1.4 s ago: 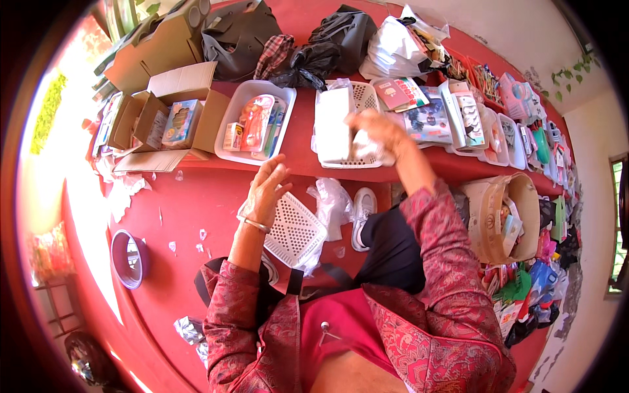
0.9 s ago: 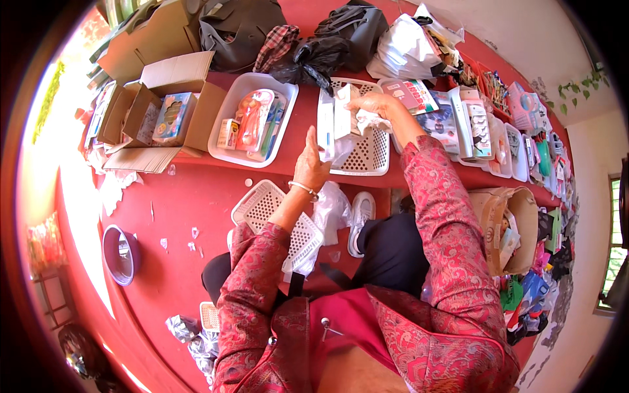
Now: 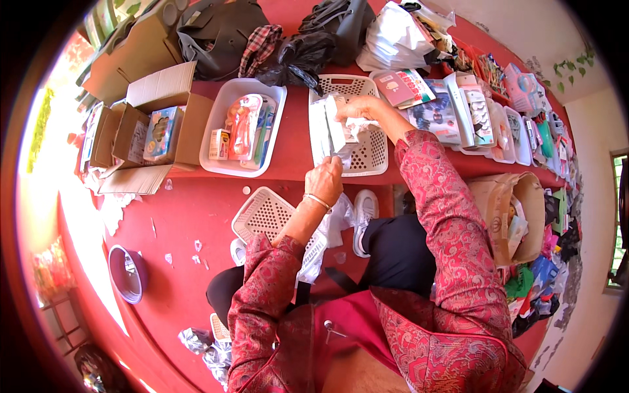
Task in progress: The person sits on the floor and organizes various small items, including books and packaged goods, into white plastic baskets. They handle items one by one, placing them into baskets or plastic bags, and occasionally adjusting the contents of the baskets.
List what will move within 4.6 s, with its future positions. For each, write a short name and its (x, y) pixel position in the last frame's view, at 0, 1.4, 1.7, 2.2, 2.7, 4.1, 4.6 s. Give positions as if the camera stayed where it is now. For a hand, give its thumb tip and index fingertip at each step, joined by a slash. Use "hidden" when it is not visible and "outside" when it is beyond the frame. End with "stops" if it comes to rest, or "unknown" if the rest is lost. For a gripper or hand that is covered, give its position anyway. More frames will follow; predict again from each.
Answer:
translucent white plastic bag with boxed goods: (331, 133) (332, 129) (332, 125) (336, 125) (343, 124) (345, 133) (344, 135)
small yellow and white box: (219, 143) (219, 143) (219, 143) (215, 141) (216, 143) (328, 120) (326, 121)
crumpled white cloth: (360, 125) (346, 111) (353, 99) (352, 99) (360, 95) (356, 129) (350, 126)
left hand: (339, 168)/(335, 167) (320, 167)/(319, 143) (207, 154)/(202, 147) (219, 149)/(200, 148) (219, 150)/(203, 144) (328, 114)/(325, 110) (329, 111)/(320, 107)
right hand: (335, 117)/(343, 118) (334, 98)/(334, 94) (333, 88)/(341, 89) (330, 84)/(337, 85) (341, 80)/(341, 78) (342, 117)/(348, 111) (337, 109)/(346, 110)

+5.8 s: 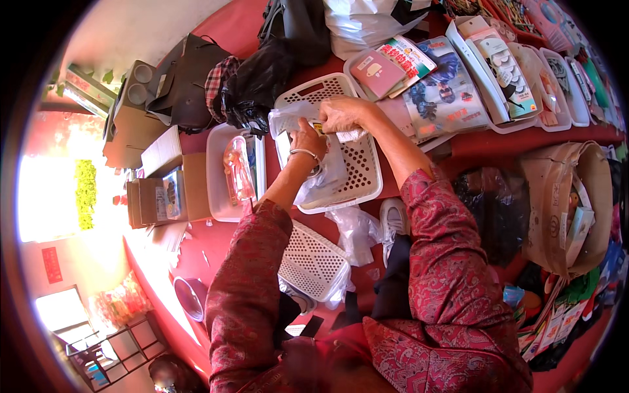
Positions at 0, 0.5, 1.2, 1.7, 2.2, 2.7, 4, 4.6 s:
translucent white plastic bag with boxed goods: (322, 172) (308, 160) (309, 149) (301, 161) (312, 145) (288, 152) (255, 306) (255, 283)
small yellow and white box: (316, 133) (309, 140) (309, 140) (314, 136) (318, 132) (286, 134) hidden hidden
crumpled white cloth: (350, 135) (351, 136) (346, 159) (341, 182) (325, 210) hidden (261, 282) (314, 229)
left hand: (321, 138)/(300, 121) (263, 132)/(263, 123) (259, 123)/(247, 123) (238, 135)/(237, 129) (293, 138)/(285, 106) (247, 133)/(251, 115) (223, 277)/(234, 283) (229, 267)/(241, 271)
right hand: (331, 130)/(336, 128) (329, 128)/(335, 125) (305, 210)/(306, 202) (305, 168)/(293, 153) (302, 198)/(305, 196) (306, 149)/(313, 148) (207, 291)/(211, 278) (261, 242)/(261, 237)

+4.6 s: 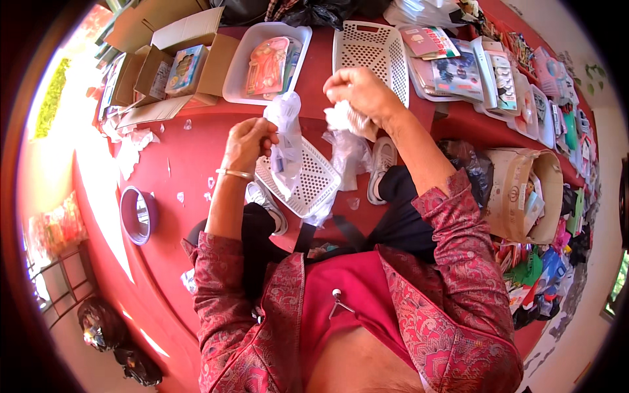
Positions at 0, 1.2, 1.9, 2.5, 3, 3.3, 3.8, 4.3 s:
translucent white plastic bag with boxed goods: (285, 145) (274, 137) (273, 146) (289, 162) (319, 117) (305, 158) (303, 154) (292, 142)
crumpled white cloth: (349, 119) (366, 82) (364, 89) stops
left hand: (266, 118)/(273, 130) (232, 107)/(246, 102) (220, 131)/(227, 127) (289, 132)/(283, 109) (275, 121)/(278, 118) (284, 128)/(279, 108) (254, 111)/(265, 132) (253, 110)/(265, 115)
right hand: (330, 94)/(327, 93) (330, 106)/(338, 98) (292, 85)/(302, 91) (265, 122)/(268, 122) (258, 121)/(268, 118) (261, 113)/(271, 111) (270, 119)/(266, 122) (271, 126)/(266, 125)

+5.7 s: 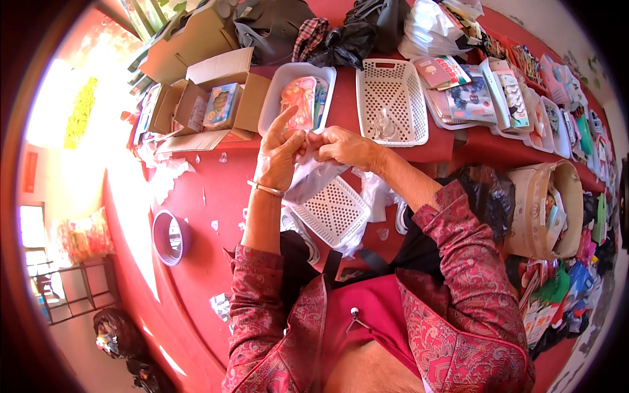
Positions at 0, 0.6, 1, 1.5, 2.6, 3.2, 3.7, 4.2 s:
translucent white plastic bag with boxed goods: (313, 175) (312, 163) (328, 175) (328, 167) (312, 167) (323, 166) (321, 180) (326, 185)
left hand: (303, 131)/(297, 109) (273, 126)/(266, 113) (314, 136)/(311, 136) (305, 134)/(303, 139) (292, 130)/(291, 139) (312, 145)/(305, 148) (308, 152)/(313, 155) (313, 150)/(316, 158)
right hand: (309, 155)/(307, 160) (315, 133)/(314, 140) (319, 128)/(323, 131) (319, 125)/(318, 133) (312, 117)/(305, 123) (311, 124)/(314, 131) (307, 135)/(306, 144) (303, 136)/(304, 142)

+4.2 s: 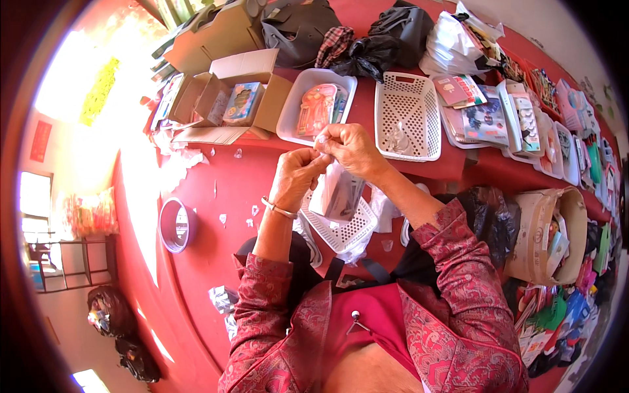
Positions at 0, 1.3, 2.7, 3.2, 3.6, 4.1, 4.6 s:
translucent white plastic bag with boxed goods: (337, 191) (326, 198) (362, 121) (363, 137) (379, 134) stops
left hand: (328, 156)/(329, 164) (322, 159)/(324, 171) (354, 94)/(352, 97) (358, 107)/(356, 113) (368, 105)/(366, 111) (363, 116)/(359, 121) (366, 112)/(363, 116)
right hand: (320, 142)/(319, 148) (326, 158)/(321, 154) (365, 89)/(373, 88) (364, 101)/(371, 104) (372, 98)/(382, 99) (397, 107)/(401, 109) (394, 98)/(398, 104)

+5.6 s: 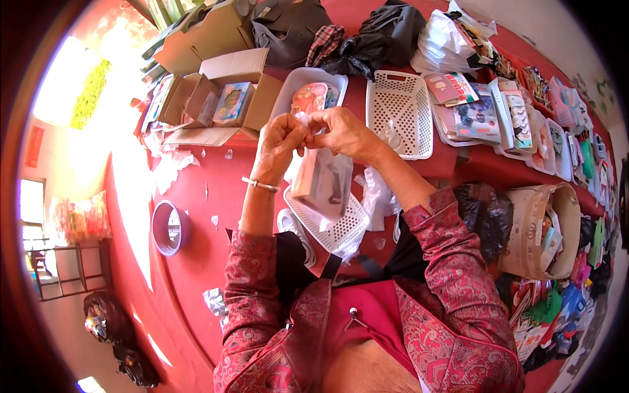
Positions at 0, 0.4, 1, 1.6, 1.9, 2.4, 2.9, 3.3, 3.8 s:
translucent white plastic bag with boxed goods: (321, 179) (311, 163) (339, 147) (338, 148) (344, 169) (336, 166) (349, 163) (354, 159) (345, 150)
small yellow and white box: (306, 173) hidden hidden hidden hidden hidden (337, 162) (346, 159) hidden
left hand: (304, 126)/(302, 134) (298, 120)/(296, 130) (324, 117)/(318, 121) (315, 115)/(318, 123) (326, 119)/(324, 128) (327, 119)/(322, 121) (328, 126)/(328, 130) (327, 125)/(327, 130) (347, 152)/(316, 105)
right hand: (311, 144)/(309, 140) (309, 132)/(309, 130) (340, 111)/(344, 113) (335, 106)/(339, 108) (332, 117)/(340, 120) (330, 125)/(332, 128) (332, 117)/(333, 120) (330, 118)/(331, 120) (339, 110)/(336, 114)

